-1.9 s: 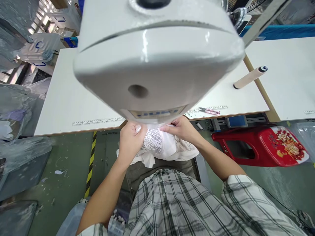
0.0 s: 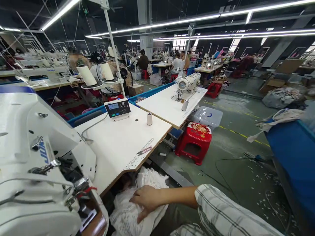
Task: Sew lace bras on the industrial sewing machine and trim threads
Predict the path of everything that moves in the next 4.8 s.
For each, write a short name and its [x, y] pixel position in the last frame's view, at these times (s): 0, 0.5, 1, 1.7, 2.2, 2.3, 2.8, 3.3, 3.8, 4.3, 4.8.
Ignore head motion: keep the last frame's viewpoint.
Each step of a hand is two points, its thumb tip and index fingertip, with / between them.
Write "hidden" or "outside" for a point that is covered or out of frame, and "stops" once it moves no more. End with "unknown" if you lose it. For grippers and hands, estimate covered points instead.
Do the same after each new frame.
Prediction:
white lace bra: [130, 214] [130, 205] [130, 205] hidden hidden hidden hidden hidden hidden hidden hidden
white lace bra: hidden hidden outside outside outside outside [111, 232] [112, 227] outside outside outside

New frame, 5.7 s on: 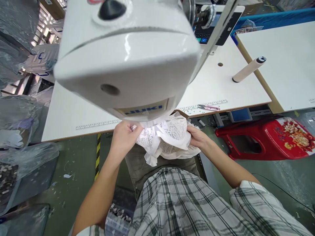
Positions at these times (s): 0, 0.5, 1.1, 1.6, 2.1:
white lace bra: [161, 136] [183, 164] [157, 142] stops
left hand: [140, 128]/[127, 133] [189, 177]/[183, 153] [143, 125]/[142, 129] [140, 126]/[138, 127] [157, 154]/[141, 139]
right hand: [178, 127]/[176, 125] [183, 170]/[181, 168] [155, 128]/[170, 130] [160, 128]/[175, 130] [174, 133]/[185, 137]

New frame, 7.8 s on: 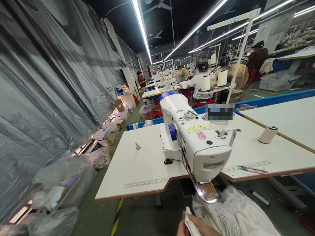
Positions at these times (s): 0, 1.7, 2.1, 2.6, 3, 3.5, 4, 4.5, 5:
white lace bra: hidden outside [240, 232] outside [223, 217] [218, 211] [213, 209] [222, 207] outside

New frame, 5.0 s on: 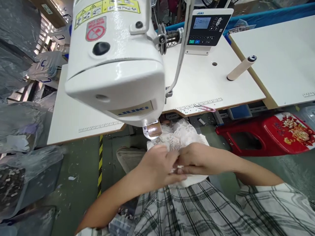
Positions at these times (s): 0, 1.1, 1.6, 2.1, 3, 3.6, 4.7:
white lace bra: [183, 172] [154, 137] [154, 136] [157, 135] [162, 149] [158, 139] [153, 131]
left hand: [190, 174]/[180, 159] [143, 128]/[131, 135] [141, 128]/[129, 134] [139, 127]/[132, 132] [156, 141]/[154, 146] [144, 125]/[144, 130] [148, 142]/[143, 132]
right hand: [179, 172]/[180, 175] [157, 127]/[159, 125] [162, 125]/[160, 116] [168, 128]/[165, 128] [161, 142]/[160, 145] [154, 127]/[167, 129] [176, 128]/[184, 133]

